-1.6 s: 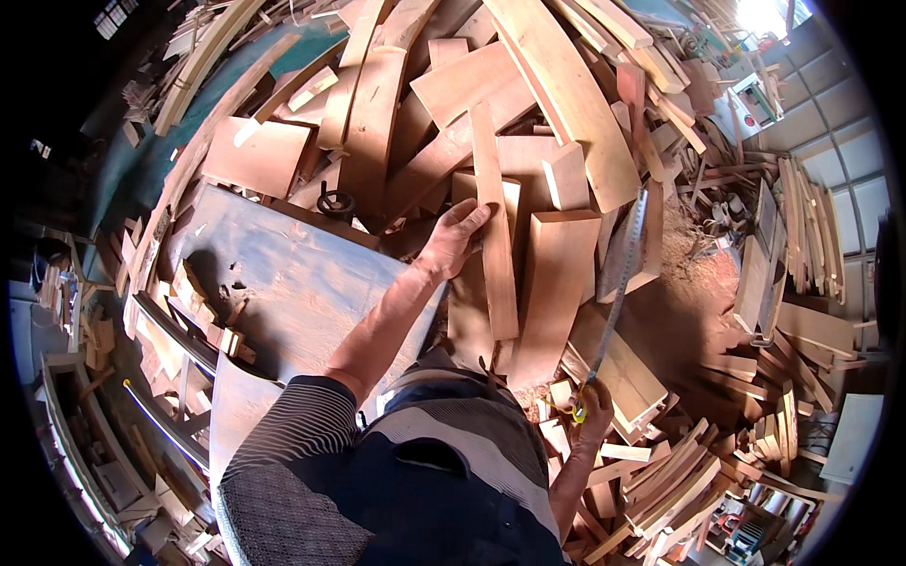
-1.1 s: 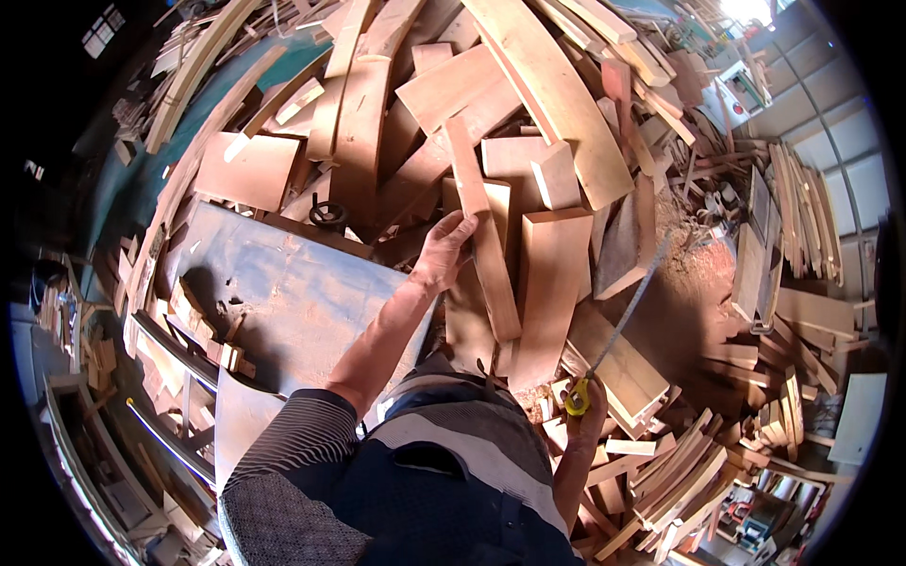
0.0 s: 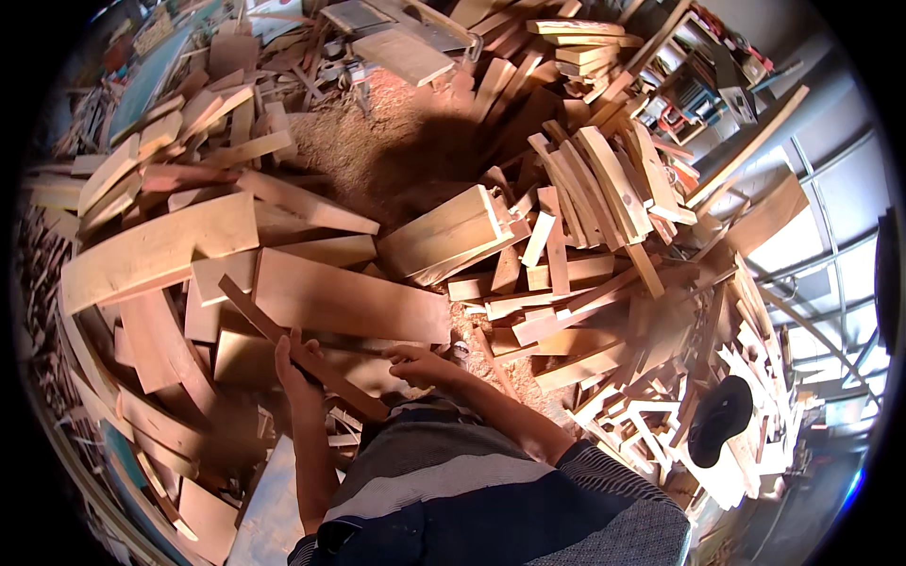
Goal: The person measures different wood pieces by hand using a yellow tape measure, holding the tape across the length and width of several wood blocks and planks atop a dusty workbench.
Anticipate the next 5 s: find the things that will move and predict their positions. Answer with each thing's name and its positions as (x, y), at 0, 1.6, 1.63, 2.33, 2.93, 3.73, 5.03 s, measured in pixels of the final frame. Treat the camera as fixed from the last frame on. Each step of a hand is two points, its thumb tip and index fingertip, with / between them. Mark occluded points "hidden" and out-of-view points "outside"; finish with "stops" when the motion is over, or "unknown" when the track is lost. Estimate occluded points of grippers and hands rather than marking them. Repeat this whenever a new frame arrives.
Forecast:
yellow tape measure: hidden (574, 264) (556, 273) (488, 315) (408, 362) (492, 392) (558, 311)
thick reddish wood block: (351, 301) (351, 301) (351, 301) (351, 301) (351, 301) (338, 300) (486, 283)
left hand: (280, 337)/(290, 329) (438, 336)/(436, 333) (437, 336)/(434, 336) (390, 360)/(396, 364) (215, 363)/(218, 365) (282, 304)/(270, 309) (525, 296)/(496, 284)
right hand: (391, 372)/(382, 353) (551, 241)/(558, 235) (535, 254)/(540, 249) (383, 372)/(374, 338) (399, 373)/(398, 359) (483, 381)/(482, 372) (560, 292)/(556, 284)

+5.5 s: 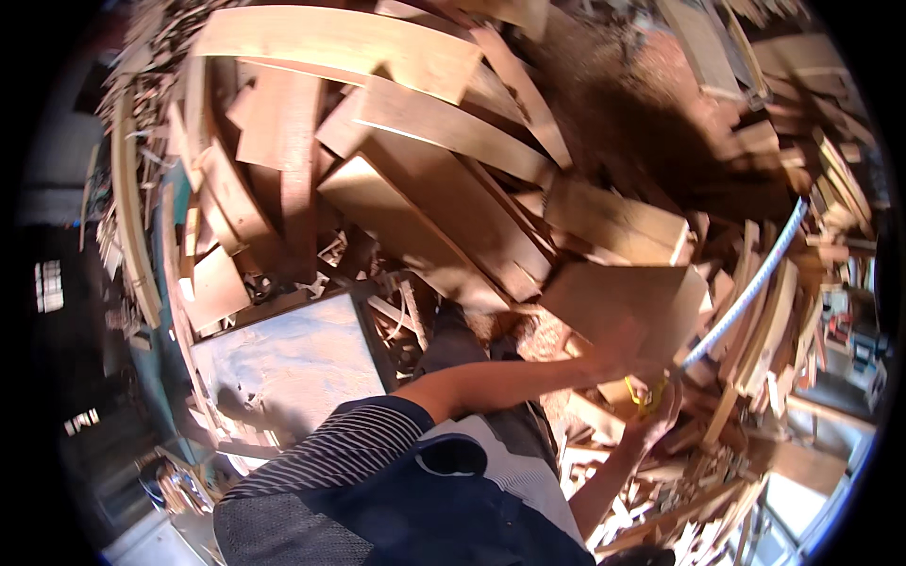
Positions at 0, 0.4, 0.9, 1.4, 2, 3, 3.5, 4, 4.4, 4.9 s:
yellow tape measure: (651, 396) (643, 377) (621, 348) (557, 310) (514, 316) (490, 307) (482, 303) (484, 286) (516, 308) (529, 306)
thick reddish wood block: (623, 308) (614, 285) (524, 225) (494, 209) stops
wide reddish wood plank: (263, 120) (263, 120) (263, 120) (263, 120) (273, 112) (249, 100) (264, 113) (267, 231) (326, 329) (355, 372)
left hand: (655, 371)/(647, 330) (627, 334)/(617, 300) (490, 215)/(466, 195) (417, 172)/(409, 164) (294, 154)/(293, 163) (266, 122)/(265, 138) (265, 140)/(265, 138) (298, 278)/(298, 272) (357, 401)/(354, 383) (363, 448)/(369, 442)
right hand: (654, 389)/(669, 379) (654, 365)/(658, 349) (634, 326)/(638, 308) (554, 290)/(557, 276) (505, 298)/(516, 290) (483, 291)/(491, 288) (478, 289)/(484, 279) (478, 271)/(475, 259) (500, 291)/(496, 284) (522, 320)/(516, 300)

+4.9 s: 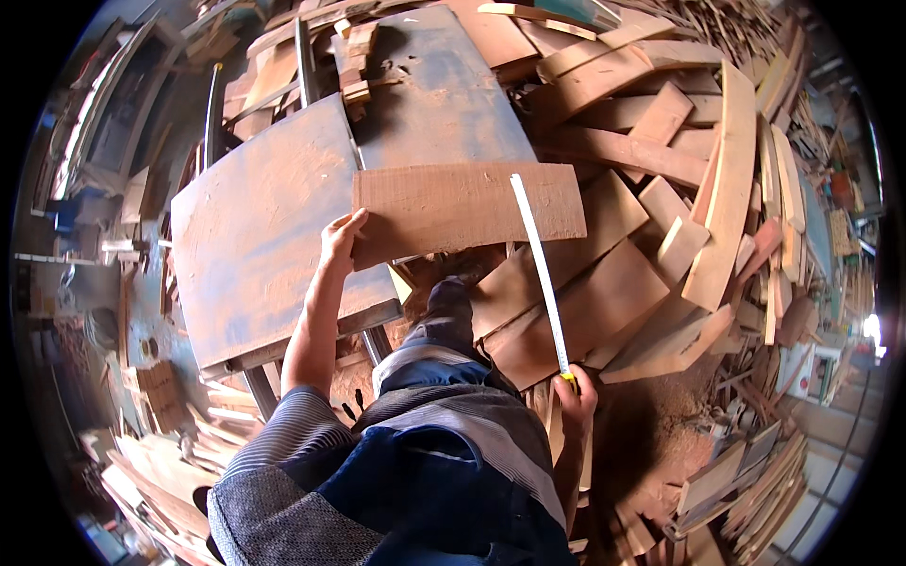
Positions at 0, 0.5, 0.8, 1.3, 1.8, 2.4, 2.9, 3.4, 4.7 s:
yellow tape measure: (569, 382) (504, 258) (552, 217) (588, 211) (556, 242) (524, 357) (552, 329) (531, 284) (560, 357)
wide reddish wood plank: (470, 207) (440, 215) (445, 218) (445, 218) (445, 218) (446, 217) (446, 219) (444, 228) (433, 265)
left hand: (362, 210)/(366, 216) (324, 252)/(312, 249) (333, 232)/(320, 226) (334, 232)/(328, 220) (338, 228)/(335, 220) (352, 205)/(341, 217) (355, 213)/(345, 219) (348, 225)/(348, 220) (365, 346)/(370, 340)
right hand: (559, 379)/(567, 368) (489, 267)/(495, 252) (540, 227)/(543, 207) (576, 220)/(581, 200) (544, 252)/(547, 233) (524, 355)/(521, 347) (565, 309)/(561, 301) (549, 265)/(533, 266) (581, 339)/(563, 336)

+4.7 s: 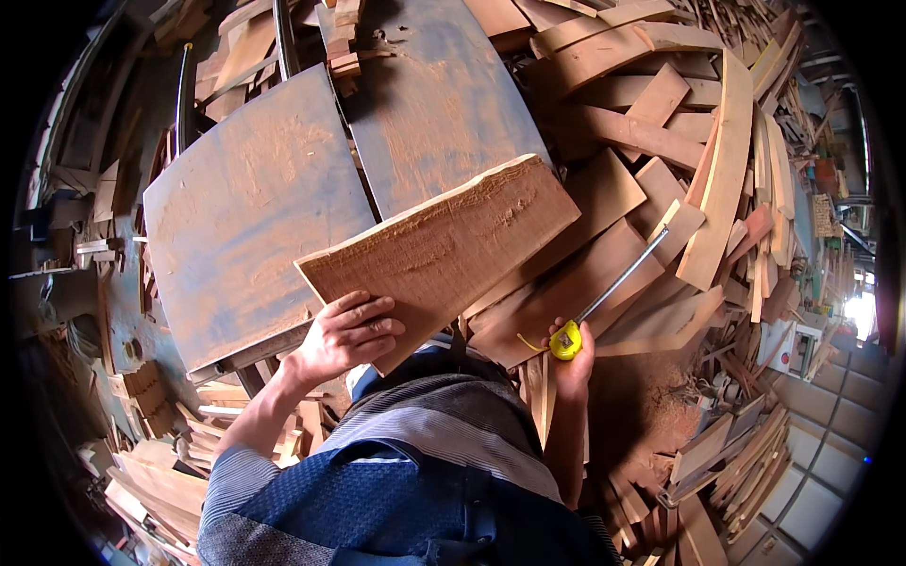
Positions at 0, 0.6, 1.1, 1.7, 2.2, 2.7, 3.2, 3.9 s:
yellow tape measure: (566, 341) (556, 343) (548, 344) (537, 347) (532, 344) (529, 349) (541, 354) (540, 355)
wide reddish wood plank: (442, 255) (448, 255) (450, 255) (448, 220) (429, 203) (405, 191) stops
left hand: (377, 348)/(383, 342) (382, 335)/(383, 331) (386, 335)/(384, 329) (362, 310)/(352, 279) (351, 294)/(340, 269) (320, 267)/(319, 245) (317, 242)/(311, 224) (316, 243)/(315, 239)
right hand: (587, 323)/(569, 320) (574, 327)/(562, 322) (567, 327)/(551, 323) (553, 329)/(542, 325) (544, 326)/(535, 320) (545, 330)/(535, 328) (556, 336)/(547, 334) (554, 337)/(545, 336)

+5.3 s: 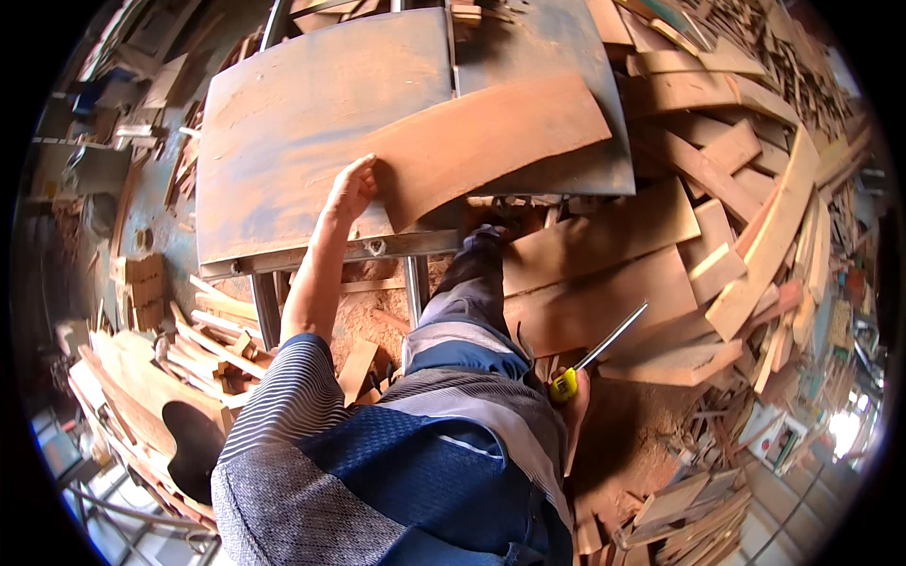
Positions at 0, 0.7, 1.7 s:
yellow tape measure: (563, 385) hidden (518, 378)
right hand: (579, 376)/(572, 369) (542, 403)/(542, 399) (509, 375)/(520, 371)

